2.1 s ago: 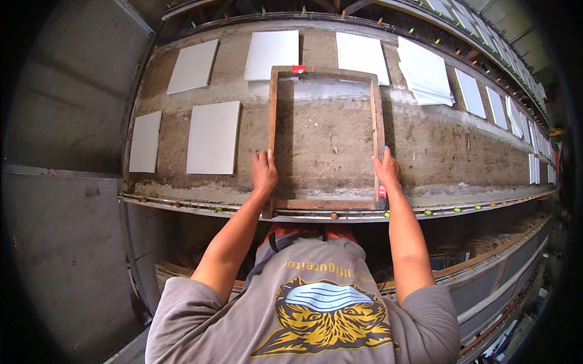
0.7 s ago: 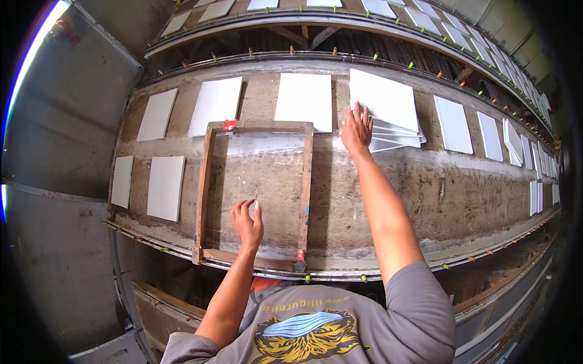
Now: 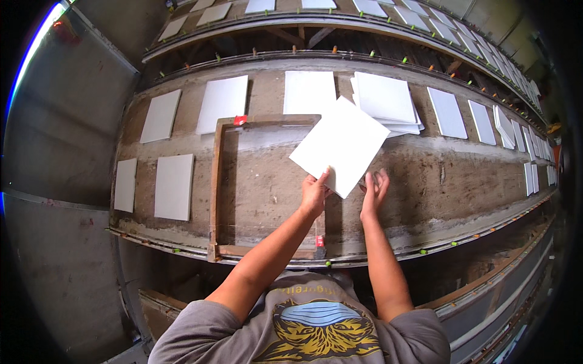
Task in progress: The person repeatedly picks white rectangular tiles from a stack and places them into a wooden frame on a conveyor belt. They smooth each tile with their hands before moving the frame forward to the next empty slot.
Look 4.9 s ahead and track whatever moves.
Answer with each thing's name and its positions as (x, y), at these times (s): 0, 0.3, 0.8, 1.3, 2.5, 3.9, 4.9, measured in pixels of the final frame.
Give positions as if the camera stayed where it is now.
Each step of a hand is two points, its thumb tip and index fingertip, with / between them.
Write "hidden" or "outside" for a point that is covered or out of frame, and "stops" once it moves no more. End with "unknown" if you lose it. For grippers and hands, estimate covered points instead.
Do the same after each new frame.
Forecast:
white rectangular tile: (340, 146) (305, 160) (263, 177) (258, 185) (256, 188) stops
left hand: (327, 169)/(329, 170) (272, 186)/(280, 179) (240, 197)/(238, 187) (241, 204)/(237, 196) (241, 205)/(233, 197) (239, 205)/(233, 196) (266, 195)/(260, 177)
right hand: (368, 176)/(377, 170) (336, 160)/(338, 155) (294, 171)/(303, 162) (286, 179)/(299, 169) (284, 184)/(297, 173) (282, 184)/(295, 173) (270, 171)/(286, 153)

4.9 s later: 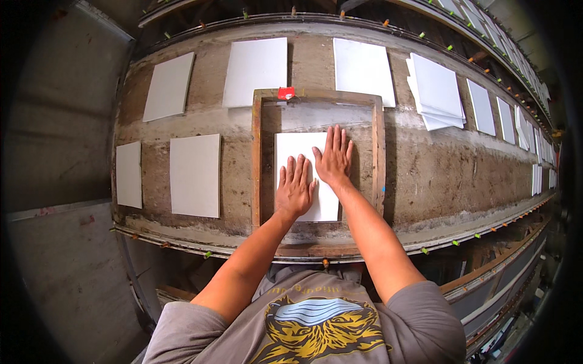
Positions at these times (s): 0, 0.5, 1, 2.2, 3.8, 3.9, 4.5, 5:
stack of white tiles: (436, 93) (436, 93) (436, 93) (436, 93) (426, 60) stops
left hand: (313, 181)/(305, 159) (312, 178)/(300, 157) (322, 185)/(299, 159) (313, 173)/(296, 160) (345, 178)/(335, 170) (344, 178)/(335, 171) (280, 180)/(261, 178) (256, 179)/(245, 181)
right hand: (316, 152)/(334, 132) (315, 156)/(325, 134) (297, 147)/(292, 130) (425, 114)/(428, 130) (426, 64)/(421, 82) (426, 64)/(421, 82) (378, 126)/(379, 128) (361, 178)/(378, 154)

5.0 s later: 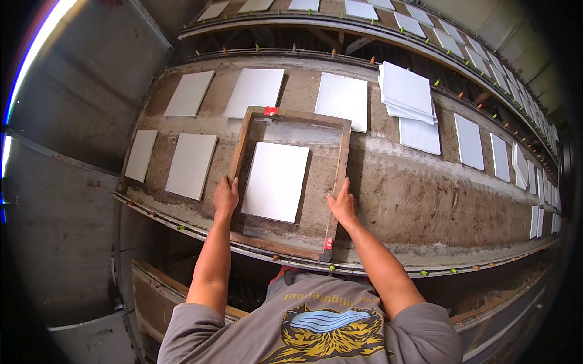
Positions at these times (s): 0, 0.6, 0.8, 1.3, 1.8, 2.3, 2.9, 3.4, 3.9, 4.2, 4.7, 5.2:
wooden frame with red tape: (288, 180) (294, 170) (322, 166) (372, 184) (374, 190) (378, 195) stops
white rectangular tile: (406, 88) (406, 88) (406, 88) (406, 88) (406, 88) (406, 88) (406, 88) (406, 88) (406, 88) (403, 87) (418, 89) (378, 187)
left hand: (237, 179)/(229, 180) (236, 172)/(230, 171) (261, 169)/(257, 166) (320, 187)/(312, 182) (326, 193)/(319, 190) (330, 200)/(323, 195) (328, 201)/(321, 194) (328, 203)/(319, 200) (325, 203)/(316, 196) (325, 205)/(314, 199) (326, 202)/(316, 197) (333, 197)/(323, 191)
right hand: (328, 197)/(349, 178) (350, 184)/(368, 162) (380, 179)/(398, 157) (415, 196)/(428, 179) (415, 200)/(427, 184) (417, 204)/(428, 187) (416, 207)/(430, 190) (417, 203)/(432, 191) (418, 110)/(428, 117) (411, 106)/(427, 112) (443, 106)/(439, 111) (406, 160)/(408, 157)

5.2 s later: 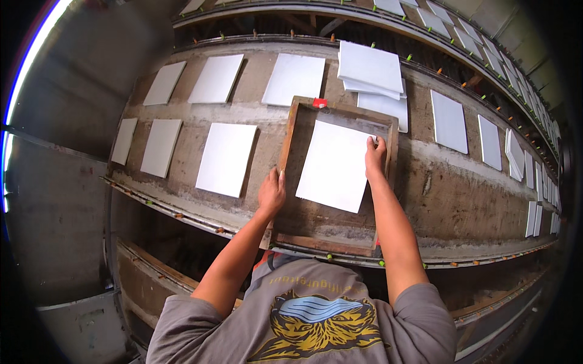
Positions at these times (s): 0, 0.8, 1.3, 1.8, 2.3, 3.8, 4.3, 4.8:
white rectangular tile: (335, 167) (326, 179) stops
left hand: (282, 174)/(275, 169) (286, 172)/(278, 167) (284, 173)/(277, 167) (285, 175)/(276, 166) (327, 181)/(322, 161) (318, 180)/(320, 163) (322, 173)/(322, 156) (323, 173)/(321, 155)
right hand: (369, 138)/(374, 136) (355, 149)/(362, 147) (353, 151)/(362, 146) (352, 152)/(361, 147) (363, 162)/(370, 157) (329, 172)/(336, 153) stops

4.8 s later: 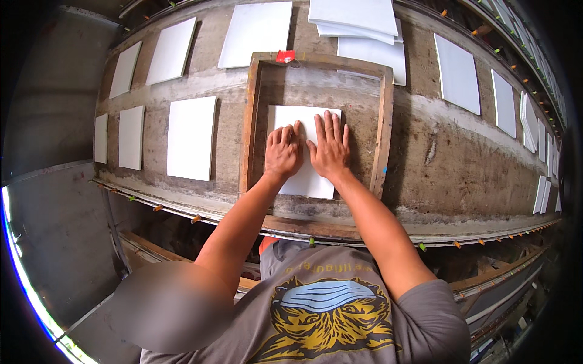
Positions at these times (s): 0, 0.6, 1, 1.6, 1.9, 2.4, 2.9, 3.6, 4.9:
wooden frame with red tape: (316, 138) (316, 141) (317, 137) (326, 127) (362, 127) (407, 146) (414, 153) (417, 155) (423, 157)
left hand: (301, 139)/(296, 118) (248, 151)/(237, 144) (250, 153)/(246, 159) (242, 148)/(244, 152) (278, 146)/(276, 146) (347, 163)/(339, 164) (360, 169)/(351, 172) (363, 170)/(356, 171) (366, 129)/(364, 122)
right hand: (310, 140)/(320, 115) (369, 156)/(396, 141) (374, 159)/(392, 143) (396, 152)/(418, 135) (428, 153)/(447, 138) (451, 164)/(463, 152) (453, 170)/(464, 158) (451, 170)/(463, 157) (389, 58)/(400, 54)

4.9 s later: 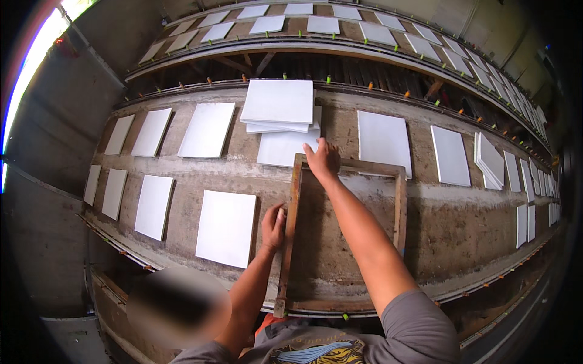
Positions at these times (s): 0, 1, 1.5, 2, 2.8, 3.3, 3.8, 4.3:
white rectangular tile: (278, 101) (310, 135) (343, 206) (346, 224) (336, 234) stops
left hand: (282, 212)/(284, 206) (252, 205)/(269, 197) (308, 203)/(313, 200) (311, 232)/(303, 219) (299, 236)/(281, 217) (305, 242)/(292, 227) (307, 243)/(298, 237) (307, 243)/(298, 237)
right hand: (305, 146)/(318, 140) (370, 124)/(368, 125) (391, 181)/(396, 174) (369, 214)/(376, 202) (359, 221)/(365, 209) (361, 229)/(367, 218) stops

